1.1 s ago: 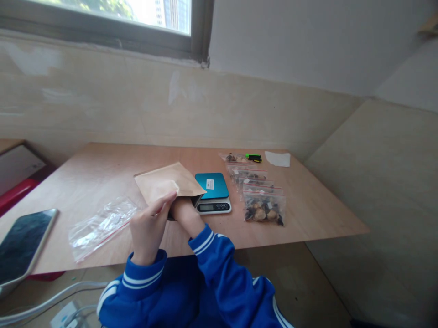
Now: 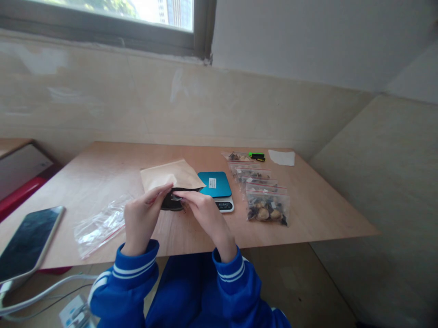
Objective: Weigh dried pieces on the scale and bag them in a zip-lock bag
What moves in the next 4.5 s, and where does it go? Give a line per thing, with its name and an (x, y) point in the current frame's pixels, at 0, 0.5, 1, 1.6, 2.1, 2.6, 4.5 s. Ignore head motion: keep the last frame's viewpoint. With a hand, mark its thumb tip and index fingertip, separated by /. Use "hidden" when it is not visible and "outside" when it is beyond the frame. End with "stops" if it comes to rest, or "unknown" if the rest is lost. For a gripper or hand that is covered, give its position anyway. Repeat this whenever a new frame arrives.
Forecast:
empty clear zip-lock bag: (103, 227) (103, 227) (112, 219) (117, 219) (124, 213) (113, 227) (115, 226)
handful of dried brown pieces: (183, 203) (198, 208) (204, 206) (215, 185) stops
left hand: (166, 191)/(170, 185) (164, 206)/(168, 197) (118, 226)/(120, 229) (124, 219)/(123, 221) (134, 215)/(136, 201) (141, 209)/(140, 204) (159, 213)/(157, 209)
right hand: (183, 198)/(170, 192) (197, 201)/(189, 195) (205, 200)/(198, 195) (216, 181)/(211, 175) (180, 201)/(177, 189) (174, 188)/(171, 185) unknown

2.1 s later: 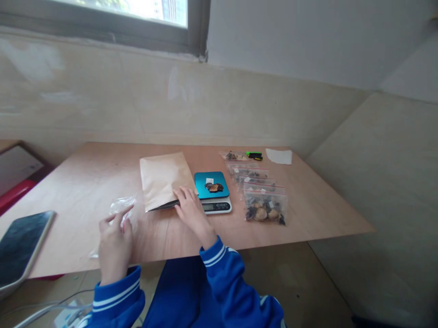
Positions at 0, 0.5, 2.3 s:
brown kraft paper pouch: (166, 180) (164, 179) (165, 190)
empty clear zip-lock bag: (118, 217) (106, 232) (107, 232)
left hand: (129, 218)/(131, 204) (136, 212)/(135, 207) (154, 217)/(152, 212)
right hand: (177, 203)/(173, 190) (170, 190)/(167, 187) unknown

